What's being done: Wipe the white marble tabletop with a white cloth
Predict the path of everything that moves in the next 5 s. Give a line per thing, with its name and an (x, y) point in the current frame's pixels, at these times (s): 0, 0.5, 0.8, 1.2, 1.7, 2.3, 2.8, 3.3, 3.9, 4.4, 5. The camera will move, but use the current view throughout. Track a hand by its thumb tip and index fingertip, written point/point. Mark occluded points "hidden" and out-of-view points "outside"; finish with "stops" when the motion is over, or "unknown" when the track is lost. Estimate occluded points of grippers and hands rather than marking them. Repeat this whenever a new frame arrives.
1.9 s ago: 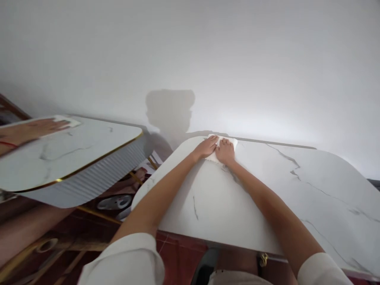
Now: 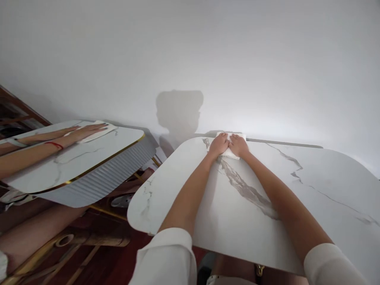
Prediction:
white cloth: (230, 145) (240, 153) (226, 170) (212, 211) (238, 175) (237, 148) (250, 152) (240, 184) (263, 193) (251, 152) (268, 155)
left hand: (227, 140)/(229, 135) (237, 148)/(240, 141) (223, 165)/(228, 155) (210, 202)/(213, 184) (235, 168)/(236, 158) (236, 144)/(236, 138) (249, 147)/(249, 140) (239, 178)/(240, 165) (261, 188)/(258, 170) (251, 149)/(250, 141) (268, 152)/(268, 144)
right hand: (229, 143)/(230, 137) (239, 152)/(242, 144) (225, 169)/(229, 158) (213, 213)/(216, 190) (239, 173)/(238, 161) (239, 147)/(238, 140) (252, 150)/(252, 142) (242, 184)/(243, 169) (266, 192)/(260, 176) (255, 151)/(252, 143) (272, 154)/(270, 146)

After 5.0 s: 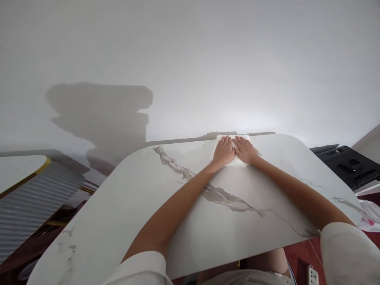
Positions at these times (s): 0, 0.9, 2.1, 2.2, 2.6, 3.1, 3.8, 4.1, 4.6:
white cloth: (233, 150) (252, 214) (250, 149) (252, 155) (240, 189) (272, 211) (251, 146) (257, 140) (273, 161)
left hand: (233, 147)/(232, 139) (247, 209)/(245, 184) (249, 146)/(249, 138) (251, 152)/(250, 143) (239, 188)/(239, 172) (272, 206)/(266, 183) (252, 142)/(249, 135) (259, 137)/(255, 131) (276, 158)/(272, 147)
right hand: (236, 148)/(233, 140) (258, 212)/(248, 191) (253, 148)/(250, 139) (254, 153)/(251, 144) (243, 191)/(241, 174) (275, 208)/(265, 186) (254, 141)/(248, 135) (260, 136)/(256, 131) (277, 157)/(272, 148)

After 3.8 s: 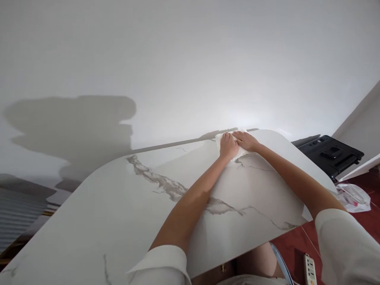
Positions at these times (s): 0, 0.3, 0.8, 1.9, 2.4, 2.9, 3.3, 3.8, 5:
white cloth: (234, 144) (240, 138) (256, 157) (262, 152) (258, 134) (291, 153) (309, 182) (218, 229) (97, 184)
left hand: (233, 140)/(231, 134) (241, 135)/(237, 129) (257, 154)/(254, 144) (265, 147)/(260, 139) (262, 130)/(257, 125) (297, 150)/(289, 140) (315, 180)/(305, 164) (214, 227)/(216, 200) (87, 178)/(102, 166)
right hand: (236, 139)/(231, 134) (243, 134)/(238, 129) (259, 153)/(254, 144) (264, 146)/(257, 140) (262, 130)/(256, 126) (295, 149)/(287, 142) (313, 178)/(301, 165) (218, 224)/(213, 198) (91, 180)/(98, 167)

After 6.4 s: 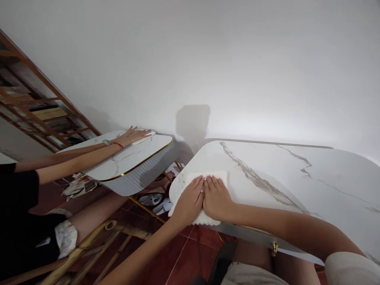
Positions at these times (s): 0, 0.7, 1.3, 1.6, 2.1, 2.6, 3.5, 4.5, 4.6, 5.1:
white cloth: (202, 197) (235, 160) (242, 146) (252, 148) (244, 172) (260, 215) (256, 152) (259, 199) (262, 202) (286, 184)
left hand: (201, 190)/(206, 179) (233, 155)/(237, 153) (241, 141)/(243, 140) (250, 143)/(253, 141) (243, 168)/(247, 159) (259, 210)/(260, 189) (256, 149)/(257, 144) (258, 189)/(262, 176) (260, 196)/(263, 181) (284, 180)/(286, 168)
right hand: (204, 194)/(205, 179) (236, 156)/(232, 151) (244, 142)/(241, 139) (253, 144)/(251, 140) (246, 169)/(245, 160) (268, 211)/(257, 193) (260, 149)/(256, 144) (264, 191)/(260, 177) (267, 199)/(262, 183) (290, 182)/(283, 169)

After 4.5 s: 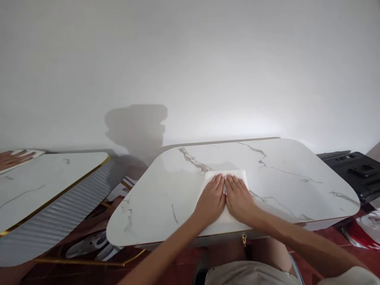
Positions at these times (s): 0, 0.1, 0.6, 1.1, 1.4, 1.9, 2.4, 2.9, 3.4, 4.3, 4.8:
white cloth: (226, 200) (228, 203) (249, 178) (237, 146) (248, 145) (250, 163) (253, 201) (270, 177) (247, 148) (261, 173) (290, 201)
left hand: (224, 191)/(227, 177) (226, 198)/(228, 182) (247, 175)/(247, 163) (236, 144)/(238, 139) (247, 142)/(249, 138) (250, 161)/(250, 153) (252, 196)/(251, 179) (271, 175)/(267, 163) (250, 147)/(246, 140) (262, 171)/(259, 159) (289, 200)/(285, 180)
right hand: (229, 192)/(225, 178) (233, 199)/(227, 184) (252, 176)/(245, 165) (240, 144)/(236, 140) (251, 143)/(248, 138) (253, 162)/(250, 153) (257, 198)/(250, 183) (272, 175)/(265, 164) (251, 146)/(245, 141) (264, 171)/(258, 160) (294, 200)/(286, 180)

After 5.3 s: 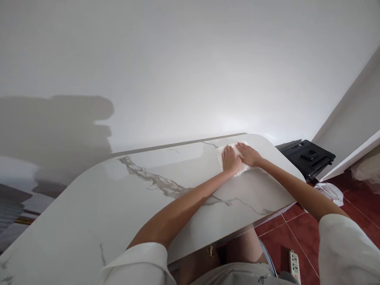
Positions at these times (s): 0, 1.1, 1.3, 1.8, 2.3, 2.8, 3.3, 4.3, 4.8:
white cloth: (236, 158) (253, 164) (265, 183) (277, 163) (254, 142) (213, 144) (137, 159) outside (103, 209)
left hand: (236, 155)/(232, 146) (252, 161)/(250, 153) (264, 178)/(261, 165) (279, 160)/(275, 152) (255, 140)/(255, 135) (208, 142)/(210, 135) (134, 152)/(143, 147) outside/(24, 256) (96, 199)/(106, 185)
right hand: (237, 155)/(236, 145) (256, 161)/(254, 151) (267, 177)/(264, 163) (280, 160)/(277, 151) (257, 140)/(256, 134) (211, 143)/(212, 137) (129, 160)/(138, 149) outside (92, 212)/(96, 191)

